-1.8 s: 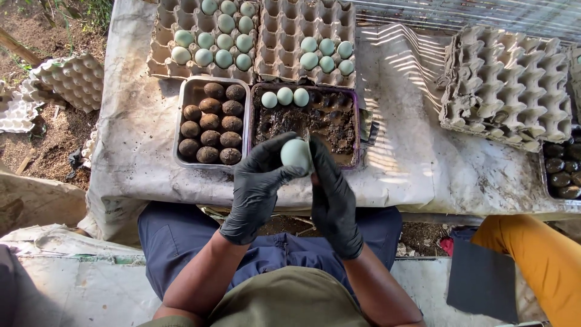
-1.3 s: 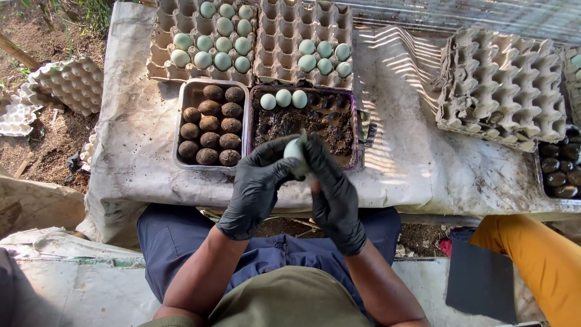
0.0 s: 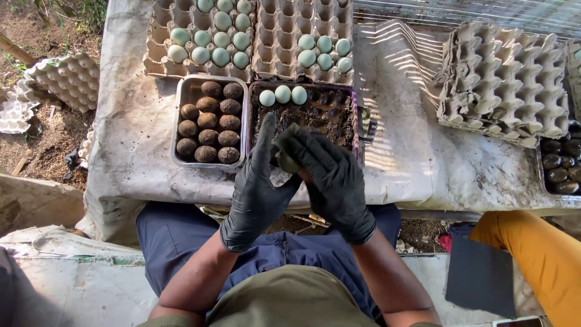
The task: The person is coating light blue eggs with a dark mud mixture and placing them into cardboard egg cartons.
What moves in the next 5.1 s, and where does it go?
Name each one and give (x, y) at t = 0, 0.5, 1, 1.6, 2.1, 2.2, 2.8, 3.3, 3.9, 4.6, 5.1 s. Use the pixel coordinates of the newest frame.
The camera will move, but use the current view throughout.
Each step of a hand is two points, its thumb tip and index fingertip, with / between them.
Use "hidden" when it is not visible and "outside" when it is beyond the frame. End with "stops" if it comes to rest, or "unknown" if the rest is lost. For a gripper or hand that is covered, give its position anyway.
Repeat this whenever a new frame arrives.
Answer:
light blue egg: (289, 160) (292, 158) (290, 153) (297, 168) (300, 170) (291, 158) (302, 171) (295, 165) (288, 162) (281, 145) (284, 150)
small dark sandpaper piece: (289, 143) (301, 142) (310, 152) (298, 144) (307, 148) (311, 158) (302, 148) (299, 147) (298, 150) (297, 154) (305, 156)
left hand: (300, 166)/(267, 110) (303, 175)/(274, 119) (305, 174)/(284, 131) (312, 186)/(294, 138) (311, 190)/(298, 146) (297, 177)/(288, 137) (310, 186)/(302, 147) (303, 177)/(293, 139) (295, 170)/(288, 137) (285, 151)/(268, 108) (302, 159)/(274, 128)
right hand: (291, 166)/(284, 137) (311, 166)/(312, 137) (311, 181)/(308, 156) (301, 178)/(296, 147) (313, 171)/(310, 147) (307, 187)/(307, 163) (308, 176)/(302, 152) (308, 177)/(304, 154) (300, 182)/(294, 157) (299, 180)/(296, 155) (296, 166)/(303, 143)

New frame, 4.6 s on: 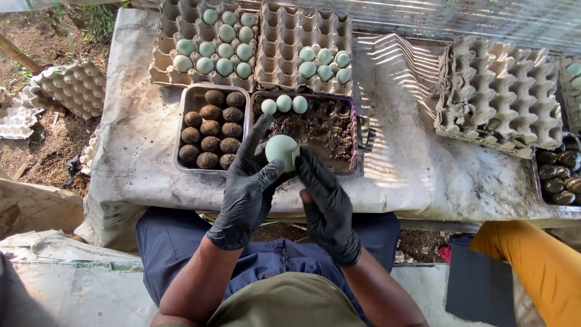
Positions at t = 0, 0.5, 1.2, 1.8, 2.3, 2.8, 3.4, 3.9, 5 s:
light blue egg: (281, 152) (285, 157) (290, 165) (292, 182) (285, 171) (286, 162) (282, 162) (293, 170) (288, 162)
small dark sandpaper piece: (297, 160) (305, 162) (306, 159) (294, 162) (295, 173) (298, 169) (300, 167) stops
left hand: (285, 157)/(270, 116) (302, 166)/(275, 135) (297, 180)/(281, 146) (300, 188)/(294, 159) (291, 177)/(288, 154) (295, 175)/(282, 142) (290, 178)/(274, 138) (302, 177)/(294, 147) (301, 180)/(284, 138)
right hand: (299, 185)/(296, 161) (296, 172)/(303, 150) (304, 175)/(305, 152) (309, 192)/(291, 170) (316, 222)/(288, 180) (305, 205)/(295, 177) (300, 199)/(296, 172) (305, 202)/(297, 179) (292, 197)/(297, 175)

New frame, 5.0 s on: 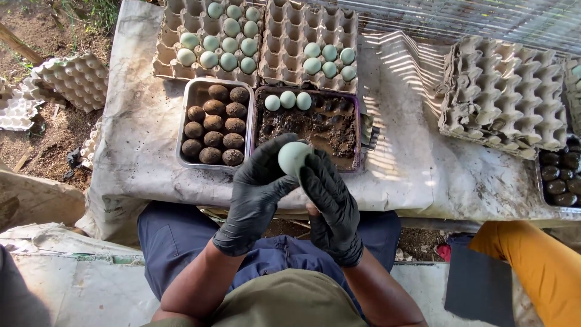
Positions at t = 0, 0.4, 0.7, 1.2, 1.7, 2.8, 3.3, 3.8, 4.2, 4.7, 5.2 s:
light blue egg: (293, 159) (302, 164) (307, 165) (298, 165) (301, 167) (304, 168) (299, 172) (317, 165) (273, 122) (279, 90) (325, 87)
small dark sandpaper piece: (308, 162) (318, 178) (319, 169) (293, 166) (313, 154) (295, 168) (290, 161) (316, 155) (378, 141) stops
left hand: (306, 177)/(290, 135) (315, 182)/(290, 148) (312, 179)/(293, 145) (310, 188)/(292, 144) (313, 185)/(291, 146) (310, 184)/(278, 124) (312, 180)/(279, 116) (316, 189)/(305, 144) (271, 131)/(255, 113) (278, 106)/(263, 91) (317, 101)/(316, 86)
right hand: (297, 194)/(303, 172) (326, 179)/(319, 161) (329, 175)/(320, 159) (310, 199)/(294, 174) (317, 183)/(314, 160) (302, 212)/(294, 178) (310, 189)/(289, 173) (320, 178)/(318, 157) (379, 150)/(379, 146) (389, 150)/(391, 148) (385, 154)/(386, 153)

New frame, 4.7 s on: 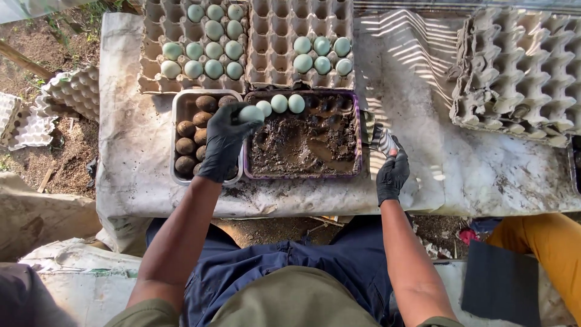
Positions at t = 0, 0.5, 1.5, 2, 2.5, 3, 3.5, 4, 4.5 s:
light blue egg: (251, 115) (313, 93) (317, 105) stops
light blue egg: (302, 63) (302, 63) (302, 63) (302, 63) (304, 66) (310, 60) (294, 136) (298, 189) (279, 202)
small dark sandpaper piece: (383, 141) (382, 142) (383, 142) (380, 142) (379, 143) (379, 146) (405, 158) (334, 195) (287, 206)
left hand: (264, 119)/(248, 103) (313, 102)/(311, 85) (314, 109)/(314, 100) (320, 99)/(317, 83) (299, 72)/(311, 57) (319, 60)/(301, 49) (282, 134)/(294, 129) (298, 194)/(302, 167) (295, 212)/(284, 175)
right hand: (394, 148)/(397, 145) (390, 153)/(392, 151) (394, 149)/(392, 145) (391, 152)/(391, 146) (389, 154)/(391, 146) (387, 156)/(390, 150) (414, 164)/(412, 161) (340, 207)/(341, 192) (293, 224)/(278, 200)

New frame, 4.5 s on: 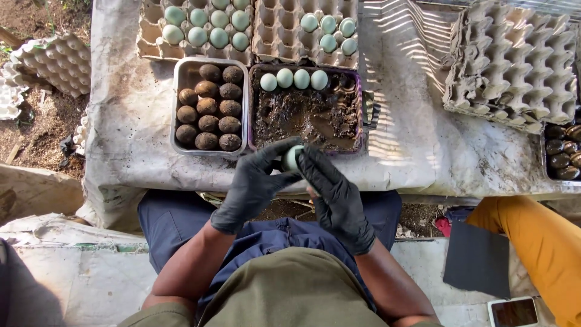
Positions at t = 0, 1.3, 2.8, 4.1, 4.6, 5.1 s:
light blue egg: (295, 160) (299, 163) (308, 168) (302, 157) (292, 147) (293, 161)
small dark sandpaper piece: (302, 164) (317, 165) (310, 140) (317, 152) (308, 160) (305, 174)
left hand: (308, 172)/(297, 137) (297, 163)/(297, 141) (316, 187)/(313, 148) (308, 168)/(302, 144) (292, 150)/(290, 129) (291, 152)/(305, 142)
right hand: (308, 182)/(295, 157) (315, 180)/(317, 156) (312, 176)/(308, 144) (325, 160)/(314, 150) (311, 178)/(303, 154) (298, 181)/(301, 157)

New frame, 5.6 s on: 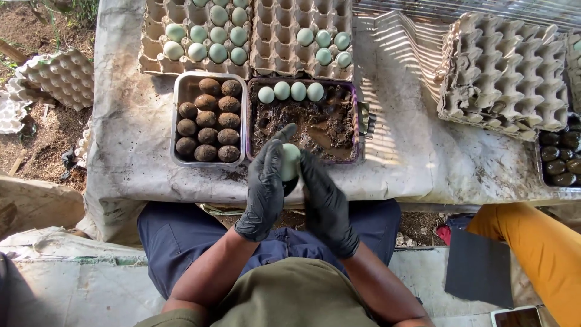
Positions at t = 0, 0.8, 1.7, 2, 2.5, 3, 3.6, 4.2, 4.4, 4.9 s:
light blue egg: (289, 162) (284, 170) (296, 183) (291, 184) (282, 171) (285, 175) (286, 176) (298, 185) (285, 169) (293, 184)
small dark sandpaper piece: (302, 173) (291, 165) (304, 172) (291, 174) (284, 166) (286, 174) (297, 165) (298, 163) (289, 171) (288, 165)
left hand: (276, 132)/(284, 127) (270, 148)/(269, 111) (263, 152)/(266, 115) (264, 160)/(268, 121) (262, 147)/(263, 108) (278, 152)/(274, 110) (270, 150)/(268, 111) (284, 157)/(284, 118) (267, 147)/(264, 113) (279, 161)/(278, 130)
right hand: (304, 188)/(298, 162) (297, 189)/(292, 160) (293, 177)/(296, 149) (292, 188)/(288, 159) (288, 202)/(278, 169) (293, 194)/(287, 164) (296, 190)/(297, 161) (302, 182)/(297, 156) (293, 201)/(287, 178) (298, 189)/(289, 162)

